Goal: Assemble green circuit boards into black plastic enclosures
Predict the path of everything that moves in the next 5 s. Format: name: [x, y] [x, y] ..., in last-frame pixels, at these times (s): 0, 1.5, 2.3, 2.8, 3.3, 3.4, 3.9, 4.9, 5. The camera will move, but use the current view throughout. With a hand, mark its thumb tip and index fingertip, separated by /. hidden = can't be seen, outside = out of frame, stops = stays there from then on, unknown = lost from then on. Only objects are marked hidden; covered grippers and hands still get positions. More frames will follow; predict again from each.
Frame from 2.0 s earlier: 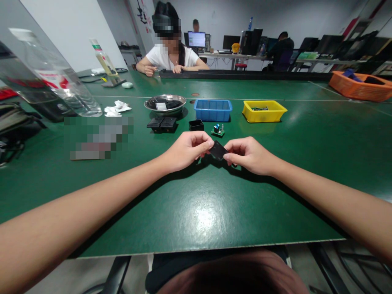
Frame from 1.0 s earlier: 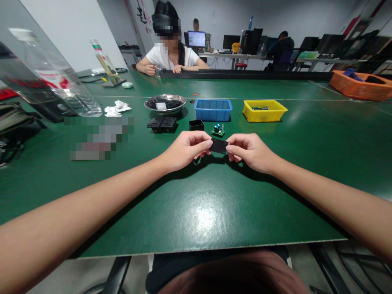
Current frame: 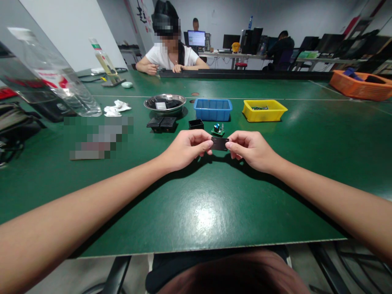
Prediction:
left hand: [220, 144]/[213, 147] [216, 148]/[217, 148] [218, 152]/[216, 138] [217, 151]/[214, 137] [216, 146]/[212, 139] [215, 145]/[211, 144] [214, 144]/[210, 148] [215, 147]/[209, 151] [215, 146]/[209, 151]
right hand: [223, 146]/[228, 150] [224, 149]/[225, 146] [224, 154]/[226, 139] [224, 147]/[227, 148] [225, 144]/[229, 147] [225, 144]/[229, 148] [225, 145]/[228, 149] stops

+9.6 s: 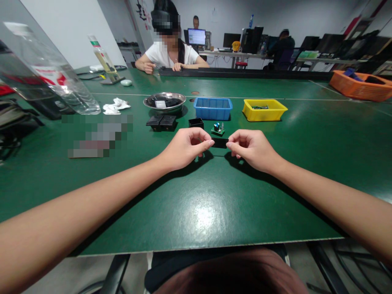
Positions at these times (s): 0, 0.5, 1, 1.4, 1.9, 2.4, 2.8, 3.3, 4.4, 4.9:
right hand: [225, 146]/[228, 148] [225, 150]/[227, 151] [226, 149]/[228, 151] [225, 148]/[228, 151] [224, 145]/[228, 147] [222, 147]/[228, 148] [223, 146]/[229, 147] [221, 146]/[229, 147] [221, 150]/[227, 151] [220, 156]/[226, 156]

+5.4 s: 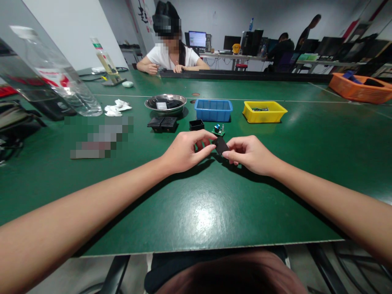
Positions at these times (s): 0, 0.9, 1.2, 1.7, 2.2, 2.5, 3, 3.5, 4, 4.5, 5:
left hand: [216, 148]/[216, 143] [216, 156]/[216, 142] [216, 158]/[217, 142] [217, 158]/[215, 142] [215, 160]/[216, 143] stops
right hand: [220, 157]/[225, 158] [221, 162]/[219, 139] [221, 160]/[220, 141] [221, 161]/[220, 141] [221, 162]/[220, 144] stops

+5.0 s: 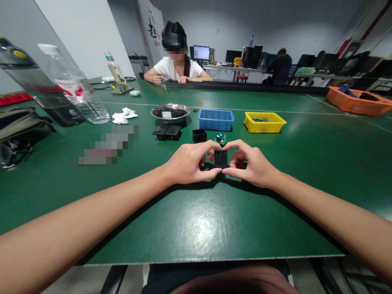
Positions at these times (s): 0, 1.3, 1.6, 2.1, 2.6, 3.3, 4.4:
flat black plastic enclosure lid: [220, 159] [223, 157] [222, 157] [220, 153] [219, 144] [219, 150] [219, 150]
left hand: [218, 170]/[220, 154] [217, 166]/[218, 151] [216, 165]/[217, 152] [218, 163]/[217, 150] [218, 153]/[218, 141] [217, 160]/[214, 149] [219, 159]/[212, 152]
right hand: [222, 173]/[223, 153] [224, 168]/[225, 151] [225, 167]/[224, 151] [222, 165]/[222, 150] [220, 154]/[220, 142] [221, 159]/[220, 147] [221, 159]/[219, 146]

